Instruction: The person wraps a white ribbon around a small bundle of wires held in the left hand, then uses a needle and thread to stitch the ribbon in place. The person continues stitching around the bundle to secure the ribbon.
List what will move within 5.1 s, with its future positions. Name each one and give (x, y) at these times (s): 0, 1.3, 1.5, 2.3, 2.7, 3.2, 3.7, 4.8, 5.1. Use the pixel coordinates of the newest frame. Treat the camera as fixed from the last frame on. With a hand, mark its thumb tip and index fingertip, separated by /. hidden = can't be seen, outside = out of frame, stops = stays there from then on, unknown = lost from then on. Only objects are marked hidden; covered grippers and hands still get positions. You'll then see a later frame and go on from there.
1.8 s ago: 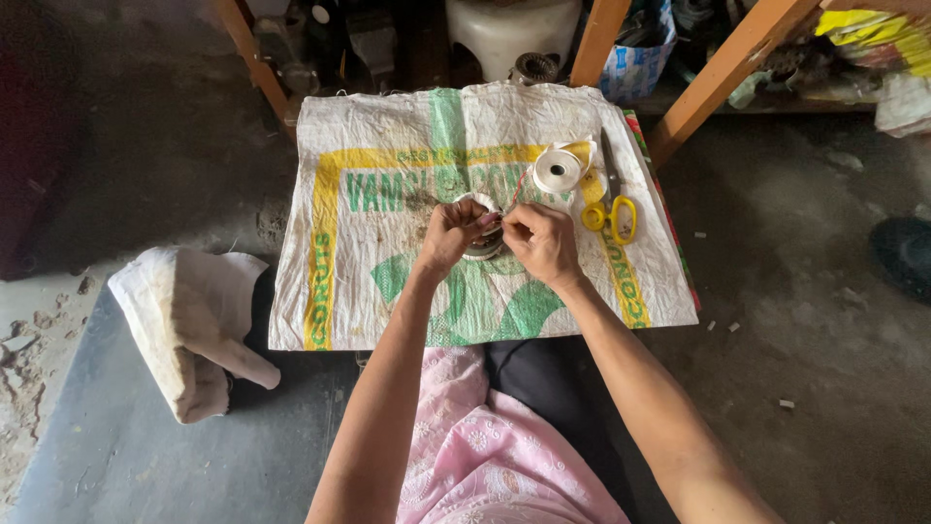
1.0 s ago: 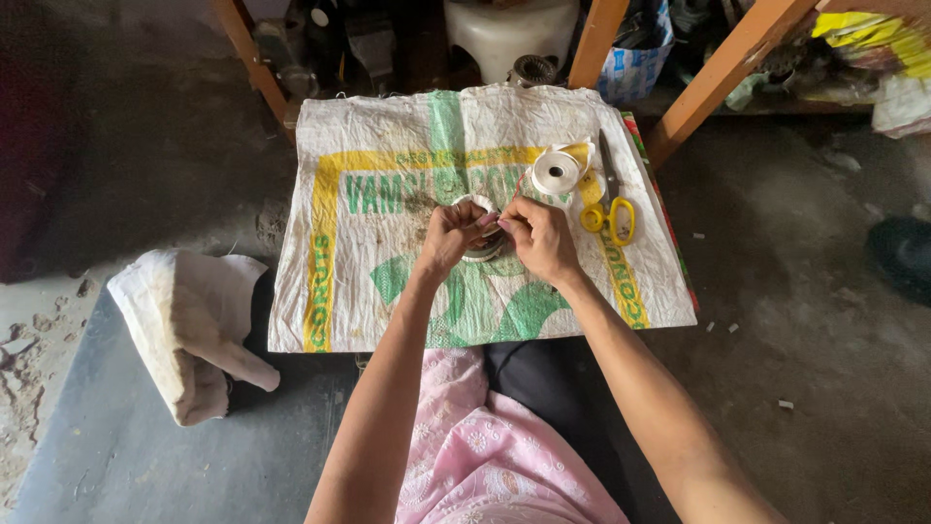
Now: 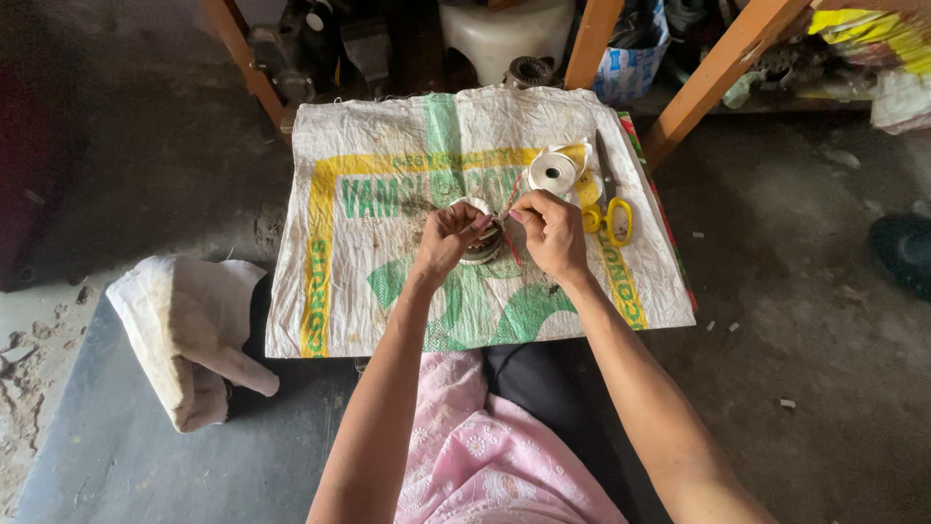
right hand: (520, 209)/(518, 208) (517, 208)/(519, 206) (507, 213)/(506, 212) (502, 217)/(504, 219) (502, 230)/(507, 222) (499, 227)/(502, 229) (514, 216)/(511, 212) (498, 230)/(503, 230) (499, 228)/(510, 232)

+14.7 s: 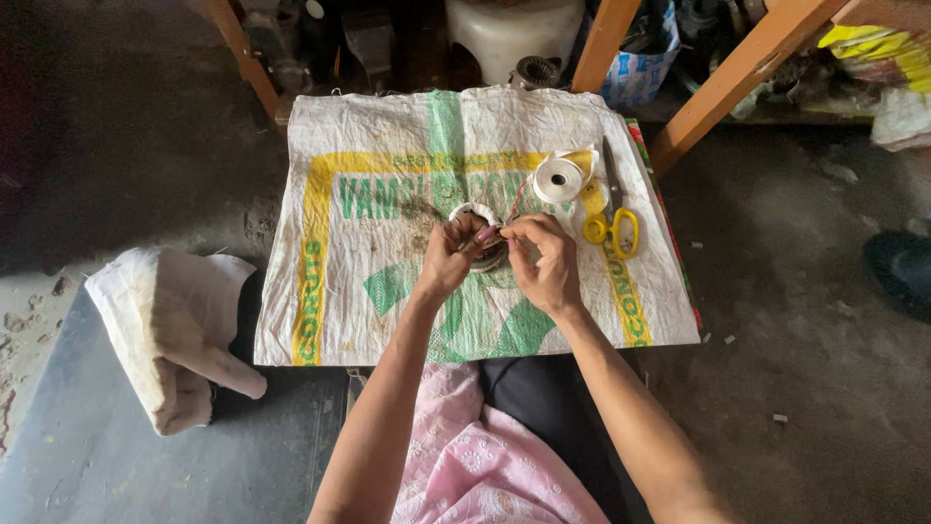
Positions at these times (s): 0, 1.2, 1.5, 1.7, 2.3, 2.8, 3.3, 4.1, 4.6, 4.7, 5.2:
right hand: (512, 238)/(508, 231) (507, 245)/(507, 231) (505, 244)/(505, 233) (505, 242)/(505, 234) (506, 253)/(505, 243) (496, 248)/(498, 244) (497, 241)/(503, 245) (502, 229)/(508, 226) (522, 209)/(507, 245) (520, 209)/(506, 243) (505, 220)/(502, 233)

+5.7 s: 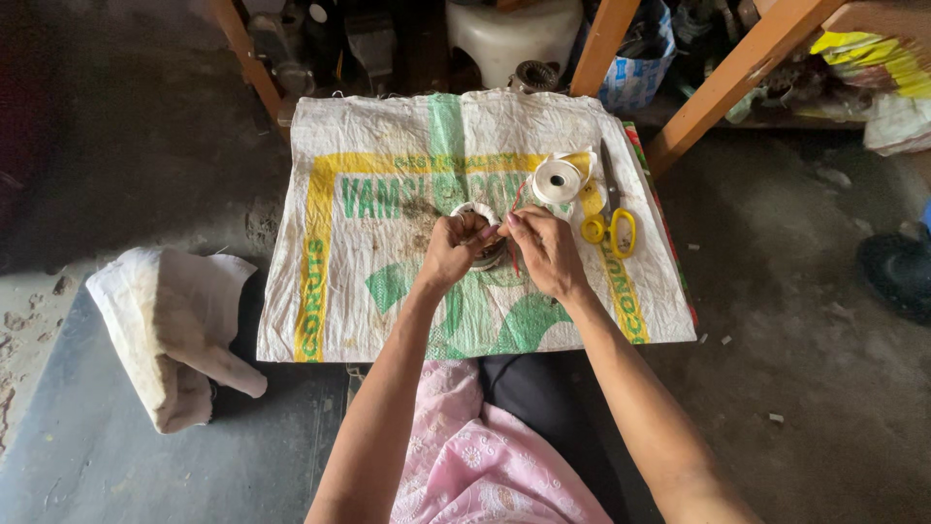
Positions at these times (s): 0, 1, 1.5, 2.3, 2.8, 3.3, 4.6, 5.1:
right hand: (513, 217)/(506, 233) (503, 236)/(505, 243) (499, 246)/(505, 246) (500, 245)/(498, 238) (518, 237)/(511, 235) (503, 238)/(500, 235) (507, 226)/(511, 229) (502, 230)/(513, 236)

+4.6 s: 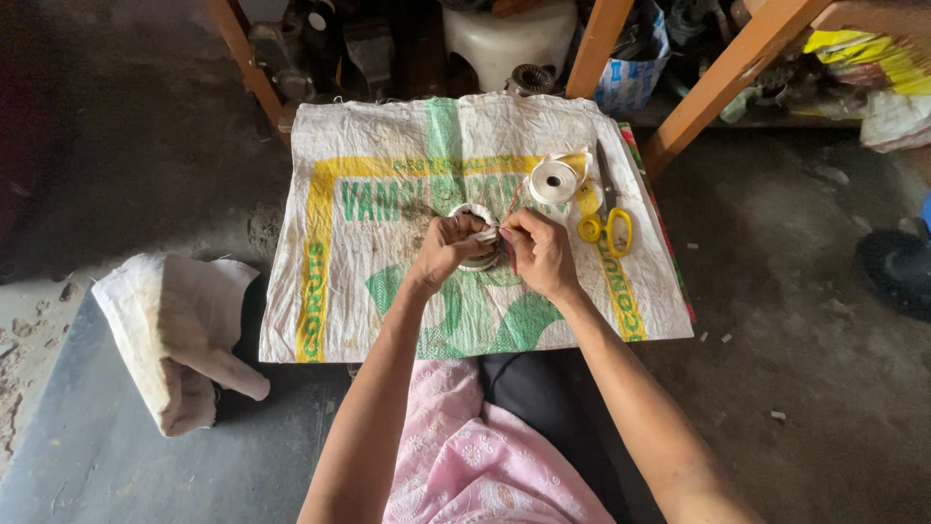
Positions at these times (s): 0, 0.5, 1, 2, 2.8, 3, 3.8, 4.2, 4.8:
left hand: (487, 245)/(491, 235) (495, 241)/(486, 245) (492, 244)/(479, 250) (492, 245)/(483, 244) (480, 234)/(483, 241) (464, 224)/(469, 228) (477, 221)/(475, 217) (471, 230)/(451, 184) (499, 269)/(473, 206)
right hand: (505, 227)/(509, 230) (500, 230)/(511, 237) (495, 233)/(503, 248) (508, 240)/(500, 232) (568, 199)/(562, 197) (551, 231)/(552, 227) (473, 231)/(470, 227) (476, 219)/(471, 225) (475, 200)/(476, 216)

